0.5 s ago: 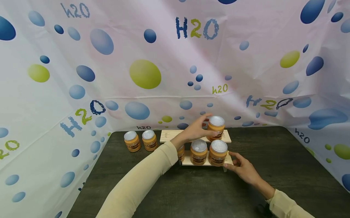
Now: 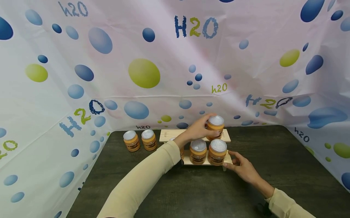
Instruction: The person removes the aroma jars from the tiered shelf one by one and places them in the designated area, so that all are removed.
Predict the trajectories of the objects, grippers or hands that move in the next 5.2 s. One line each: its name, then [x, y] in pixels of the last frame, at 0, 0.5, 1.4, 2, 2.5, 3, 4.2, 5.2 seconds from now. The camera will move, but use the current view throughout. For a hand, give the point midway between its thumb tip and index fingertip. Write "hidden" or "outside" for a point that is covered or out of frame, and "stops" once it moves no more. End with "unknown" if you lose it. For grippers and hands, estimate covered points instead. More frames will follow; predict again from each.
orange aroma jar with silver lid: [215, 128] [215, 127] [215, 127] [215, 127] [214, 124] [211, 123] [203, 121] [198, 119]
left hand: [219, 123] [220, 122] [219, 123] [219, 123] [217, 120] [214, 119] [207, 117] [201, 115]

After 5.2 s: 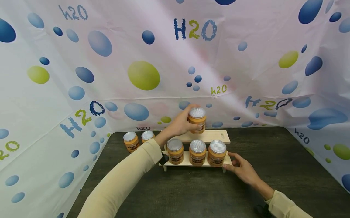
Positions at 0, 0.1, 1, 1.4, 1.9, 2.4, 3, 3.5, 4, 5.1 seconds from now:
orange aroma jar with silver lid: [197, 121] [196, 120] [186, 120] [182, 119] [179, 120] [172, 120] [163, 122] [156, 123] [150, 128] [143, 136]
left hand: [200, 116] [199, 116] [190, 115] [185, 115] [181, 116] [175, 115] [166, 117] [158, 118] [152, 122] [144, 131]

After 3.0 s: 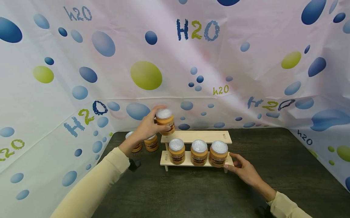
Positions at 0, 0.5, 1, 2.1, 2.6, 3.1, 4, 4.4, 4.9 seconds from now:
orange aroma jar with silver lid: [165, 122] [158, 123] [152, 127] [144, 136] [143, 140] [142, 148] [146, 155] stops
left hand: [168, 117] [160, 118] [153, 122] [146, 131] [144, 135] [143, 142] [147, 149] [149, 150] [149, 152]

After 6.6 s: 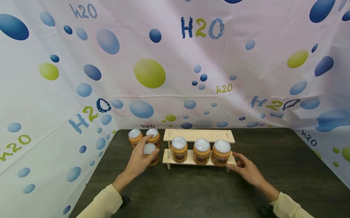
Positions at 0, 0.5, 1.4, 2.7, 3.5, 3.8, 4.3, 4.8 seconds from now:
left hand: [156, 143] [173, 143] [181, 147] [181, 146] [180, 145] stops

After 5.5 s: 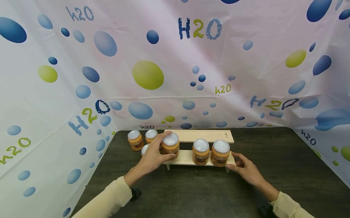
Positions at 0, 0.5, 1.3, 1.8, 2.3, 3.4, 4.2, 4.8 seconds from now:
orange aroma jar with silver lid: [171, 146] [168, 146] [163, 144] [160, 143] [156, 142] [146, 143] [137, 143] [130, 144]
left hand: [173, 144] [170, 144] [165, 141] [162, 141] [159, 140] [148, 141] [138, 140] [131, 140]

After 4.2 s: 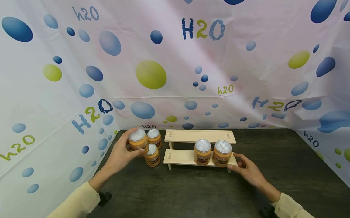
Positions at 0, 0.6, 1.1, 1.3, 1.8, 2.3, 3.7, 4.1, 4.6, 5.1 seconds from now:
orange aroma jar with silver lid: [139, 142] [132, 143] [129, 145] [128, 146] [128, 150] [130, 153] [133, 154] stops
left hand: [140, 139] [133, 139] [129, 141] [128, 141] [127, 146] [129, 149] [132, 151] [132, 151] [133, 151] [130, 135]

